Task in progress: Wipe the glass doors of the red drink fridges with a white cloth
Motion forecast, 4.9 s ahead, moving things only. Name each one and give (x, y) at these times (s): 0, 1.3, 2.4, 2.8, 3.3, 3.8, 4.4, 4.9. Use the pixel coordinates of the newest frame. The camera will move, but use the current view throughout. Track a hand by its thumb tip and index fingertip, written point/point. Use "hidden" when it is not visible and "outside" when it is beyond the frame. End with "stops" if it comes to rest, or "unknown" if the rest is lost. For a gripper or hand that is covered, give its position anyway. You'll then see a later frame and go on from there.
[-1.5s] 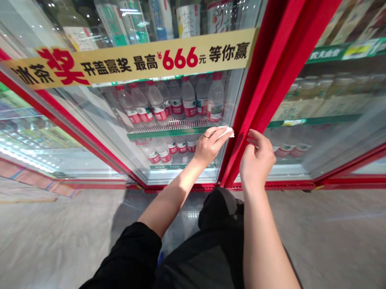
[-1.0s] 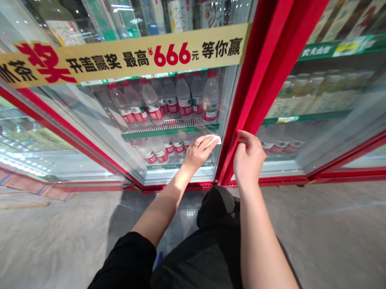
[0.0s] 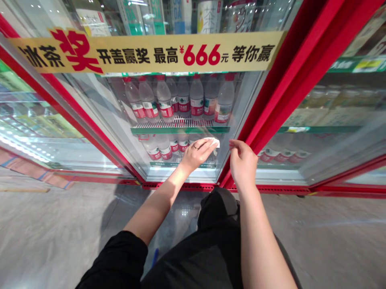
white cloth: (213, 143) (202, 142) (198, 141) (195, 140) (195, 144) (192, 144) (193, 144) (189, 140)
left hand: (209, 150)/(218, 144) (198, 147)/(205, 142) (194, 145)/(202, 141) (191, 145)/(199, 140) (192, 148)/(199, 144) (187, 148)/(195, 143) (189, 148)/(197, 144) (186, 145)/(193, 141)
right hand: (235, 149)/(227, 142) (223, 149)/(216, 138) (218, 149)/(211, 139) (215, 148)/(209, 139) stops

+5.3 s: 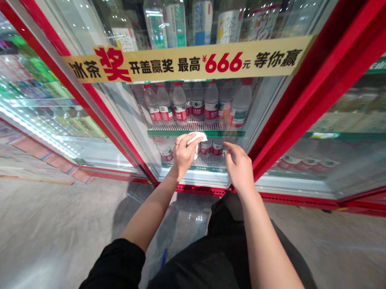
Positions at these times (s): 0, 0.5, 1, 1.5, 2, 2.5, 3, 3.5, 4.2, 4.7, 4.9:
white cloth: (198, 139) (192, 139) (183, 141) (168, 142) (152, 141) (138, 139) (136, 147) (137, 144) (147, 151) (150, 149) (159, 153)
left hand: (195, 142)/(202, 138) (188, 142)/(195, 138) (180, 143)/(186, 140) (164, 144)/(170, 139) (148, 142)/(154, 137) (135, 142)/(142, 137) (128, 145)/(136, 140) (138, 147)/(134, 139) (142, 150)/(140, 147) (145, 148)/(143, 146) (155, 151)/(153, 148)
right hand: (228, 153)/(220, 144) (224, 153)/(217, 144) (214, 153)/(207, 144) (197, 159)/(189, 152) (179, 162)/(171, 151) (173, 161)/(164, 151) (173, 162)/(164, 152) (176, 162)/(167, 152) (176, 164)/(167, 156) (179, 162)/(170, 154) (179, 163)/(170, 155)

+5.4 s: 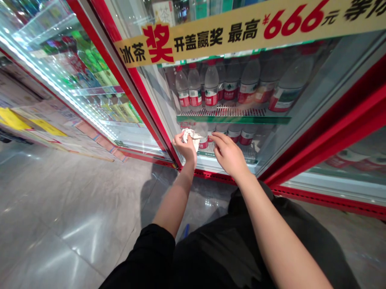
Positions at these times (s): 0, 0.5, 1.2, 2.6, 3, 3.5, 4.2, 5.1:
white cloth: (191, 136) (196, 136) (208, 139) (215, 139) (219, 136) (231, 136) (240, 140) (253, 140)
left hand: (187, 136)/(185, 134) (191, 135)/(188, 132) (202, 138)/(199, 135) (210, 140)/(207, 135) (216, 139)/(218, 132) (228, 138)/(230, 132) (240, 145)/(241, 137) (247, 143)/(253, 138)
right hand: (216, 147)/(206, 138) (223, 145)/(213, 136) (229, 146)/(219, 139) (251, 146)/(240, 141) (248, 146)/(237, 141) (250, 148)/(238, 143) (255, 147)/(245, 142) (268, 147)/(256, 143)

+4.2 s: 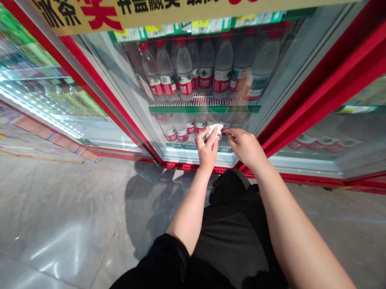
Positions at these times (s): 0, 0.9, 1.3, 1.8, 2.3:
white cloth: (215, 131) (228, 131) (226, 132) (235, 131) (248, 132)
left hand: (215, 137)/(216, 128) (222, 134)/(227, 128) (222, 135)/(225, 129) (222, 139)/(228, 135) (211, 138)/(216, 137)
right hand: (229, 138)/(220, 133) (240, 137)/(230, 133) (229, 134)/(226, 140) (238, 127)/(239, 128) (247, 129)/(249, 125)

